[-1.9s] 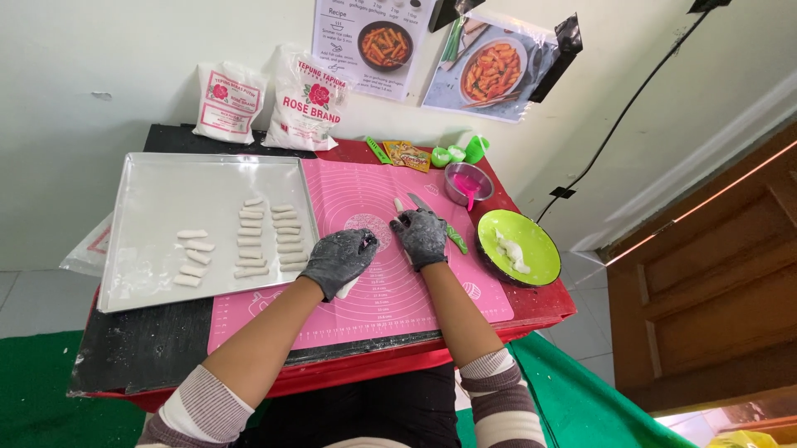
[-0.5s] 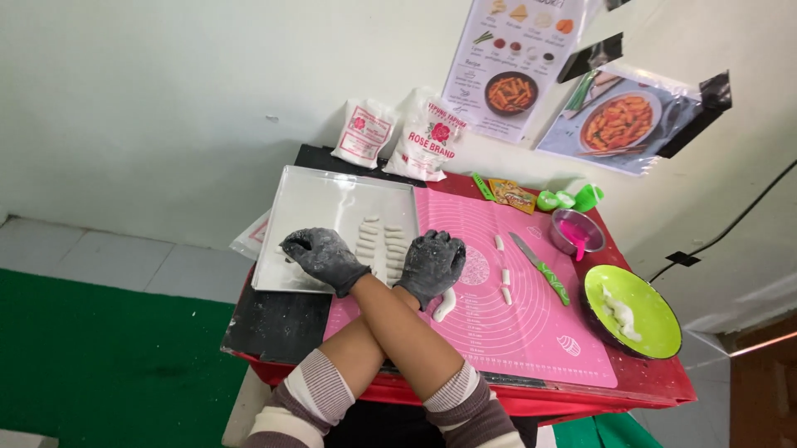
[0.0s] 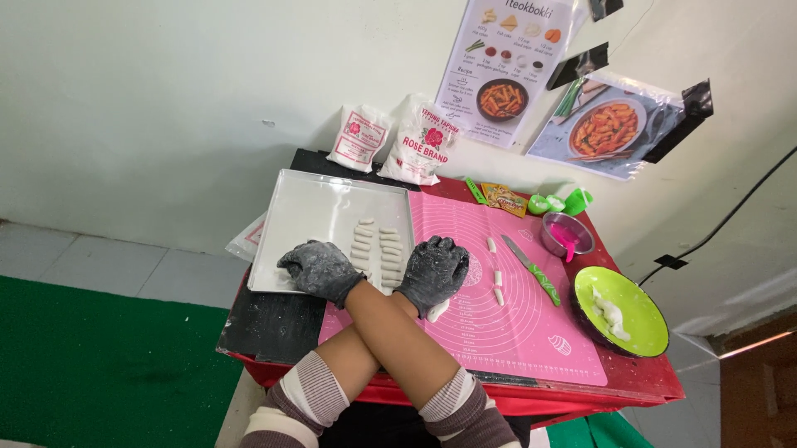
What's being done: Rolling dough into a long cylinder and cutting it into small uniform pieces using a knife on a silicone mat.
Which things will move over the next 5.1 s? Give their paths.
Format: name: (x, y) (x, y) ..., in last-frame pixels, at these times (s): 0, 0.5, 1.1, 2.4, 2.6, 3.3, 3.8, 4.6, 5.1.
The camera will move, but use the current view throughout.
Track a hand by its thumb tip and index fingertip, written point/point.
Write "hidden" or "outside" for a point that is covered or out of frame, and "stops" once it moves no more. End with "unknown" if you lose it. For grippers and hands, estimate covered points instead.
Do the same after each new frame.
right hand: (289, 267)/(284, 267) (284, 269)/(278, 271) (275, 275)/(277, 276) (371, 247)/(366, 235) (500, 240)/(499, 229) (501, 263)/(503, 261) (505, 260)/(509, 259) (483, 270)/(486, 264) (485, 271)/(496, 269)

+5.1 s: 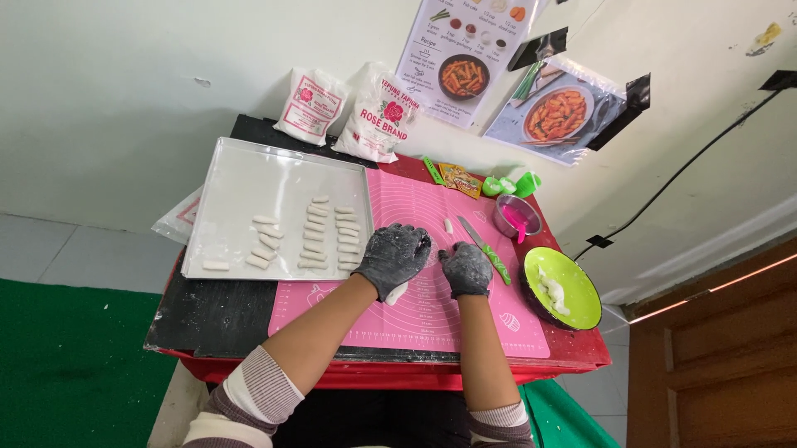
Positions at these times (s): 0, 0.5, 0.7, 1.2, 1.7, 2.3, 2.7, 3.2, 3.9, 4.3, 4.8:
small white dough piece: hidden hidden hidden (437, 241) (454, 215) (215, 209) (224, 242) (220, 254) stops
left hand: (426, 247)/(423, 240) (426, 247)/(423, 239) (426, 247)/(423, 240) (422, 245)/(419, 241) (417, 242)/(409, 244) (428, 250)/(421, 247) (424, 254)/(419, 251) (425, 254)/(420, 250) (425, 255)/(419, 253) stops
right hand: (441, 252)/(451, 250) (437, 252)/(447, 256) (434, 251)/(443, 253) (439, 237)/(441, 233) (466, 216)/(459, 211) (219, 204)/(221, 190) (220, 241)/(218, 239) (228, 244)/(218, 245) stops

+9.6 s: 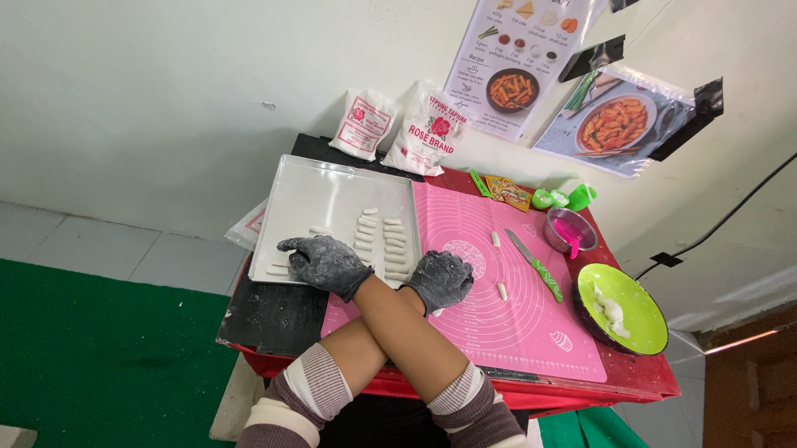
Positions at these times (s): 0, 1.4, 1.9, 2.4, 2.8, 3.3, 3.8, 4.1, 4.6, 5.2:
small white dough piece: (494, 239) (494, 239) (494, 239) (494, 239) (494, 239) (480, 242) (490, 240) (496, 228) (474, 202) (291, 205)
left hand: (471, 279)/(463, 275) (470, 278)/(463, 275) (453, 264)/(449, 249) (440, 256)/(434, 247) (443, 254)/(437, 247) (443, 253)/(437, 246) (445, 251)/(438, 246) (446, 251)/(439, 246) (449, 253)/(443, 248) (436, 253)/(430, 246)
right hand: (293, 257)/(281, 247) (310, 229)/(303, 224) (417, 216)/(405, 189) (512, 229)/(508, 221) (502, 246)/(497, 236) (481, 240)/(489, 230) (477, 235)/(482, 232) (494, 223)/(496, 224) (484, 201)/(481, 202) (297, 199)/(294, 197)

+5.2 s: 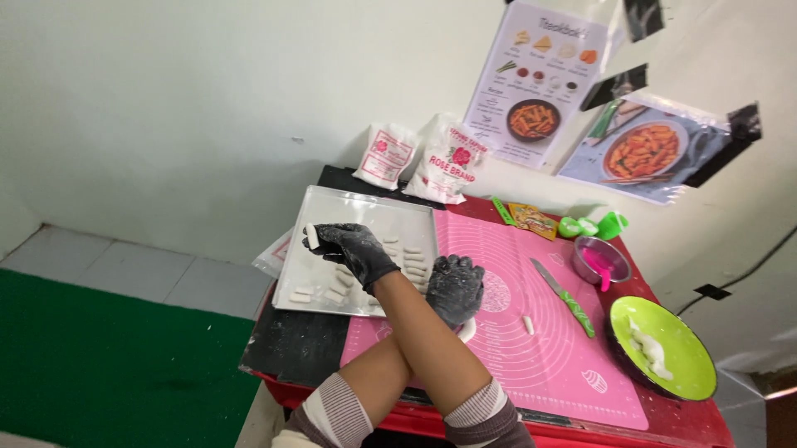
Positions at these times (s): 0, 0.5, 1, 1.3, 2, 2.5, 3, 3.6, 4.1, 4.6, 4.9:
small white dough piece: (311, 236) (308, 256) (312, 268) (311, 270) (303, 278) stops
left hand: (455, 284)/(449, 276) (473, 280)/(470, 271) (482, 281)/(480, 273) (480, 281)/(479, 271) (478, 286)/(479, 273) (479, 284)/(478, 275) (476, 282)/(474, 270) (473, 275)/(474, 266) (476, 276)/(478, 266) (476, 279)/(477, 268) (481, 281)/(483, 270)
right hand: (318, 230)/(315, 227) (309, 249)/(309, 244) (318, 263)/(309, 258) (315, 263)/(307, 262) (308, 271)/(301, 270) (313, 268)/(301, 268) (346, 248)/(339, 233) (531, 314)/(539, 306) (544, 318)/(540, 310) (523, 321)/(534, 314) (526, 322)/(536, 316)

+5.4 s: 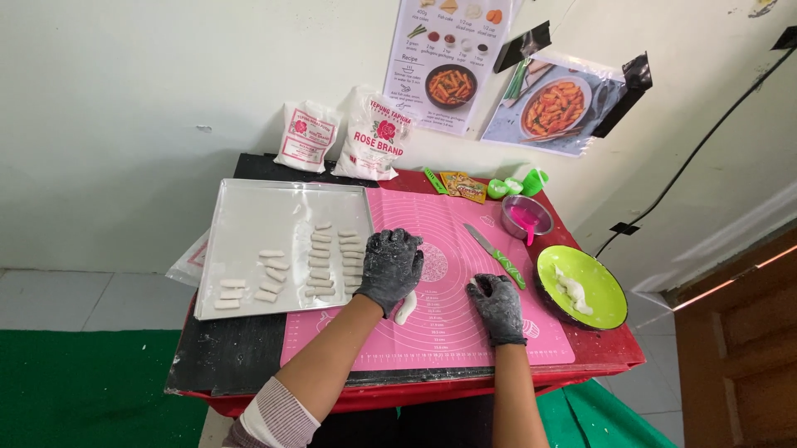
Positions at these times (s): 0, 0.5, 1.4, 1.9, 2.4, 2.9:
right hand: (468, 281)/(478, 276) (468, 281)/(477, 275) (478, 276)/(481, 278) (475, 277)/(481, 277) (475, 275)/(475, 269) (454, 292)/(451, 281)

